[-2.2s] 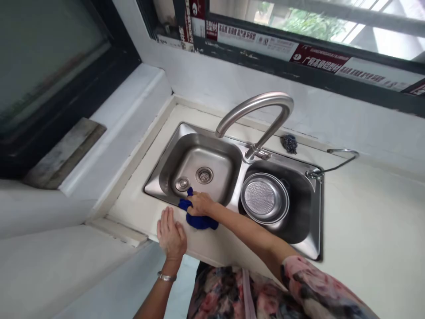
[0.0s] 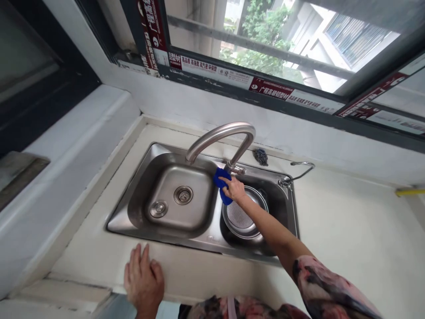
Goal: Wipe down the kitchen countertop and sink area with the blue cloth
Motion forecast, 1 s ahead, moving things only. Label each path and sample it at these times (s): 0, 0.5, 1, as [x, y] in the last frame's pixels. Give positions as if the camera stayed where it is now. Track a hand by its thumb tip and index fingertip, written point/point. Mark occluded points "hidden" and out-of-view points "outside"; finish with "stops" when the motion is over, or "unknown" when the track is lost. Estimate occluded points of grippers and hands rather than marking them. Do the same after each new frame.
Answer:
blue cloth: [224, 184] [218, 224] [191, 242]
left hand: [155, 260]/[146, 244] [152, 263]/[146, 246] [151, 271]/[156, 260]
right hand: [224, 187]/[220, 176] [222, 236]/[211, 223] [193, 252]/[185, 242]

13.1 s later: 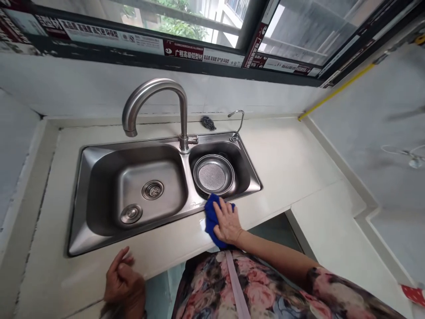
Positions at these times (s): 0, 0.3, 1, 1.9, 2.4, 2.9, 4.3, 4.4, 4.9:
blue cloth: [215, 222] [173, 235] [241, 216] [215, 221] [233, 208] [231, 210] [232, 208] [228, 208] [198, 215]
right hand: [216, 226]/[214, 203] [175, 242]/[171, 219] [243, 220]/[242, 203] [215, 216]/[208, 207] [229, 204]/[221, 205] [227, 204]/[219, 207] [225, 205]/[221, 206] [222, 206]/[216, 208] [190, 216]/[182, 215]

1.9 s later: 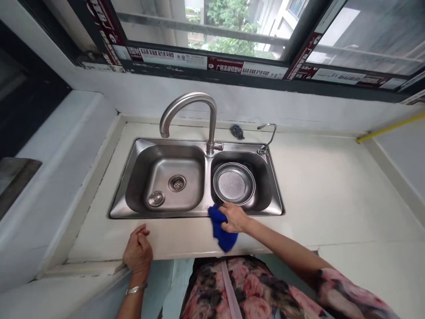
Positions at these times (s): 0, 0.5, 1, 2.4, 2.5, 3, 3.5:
blue cloth: [222, 229] [245, 223] [241, 225] [243, 222] [239, 221] [208, 218] hidden
right hand: [224, 225]/[219, 213] [240, 217]/[232, 216] [238, 217]/[230, 217] [237, 217]/[232, 217] [233, 216]/[227, 217] [200, 216]/[194, 213] unknown

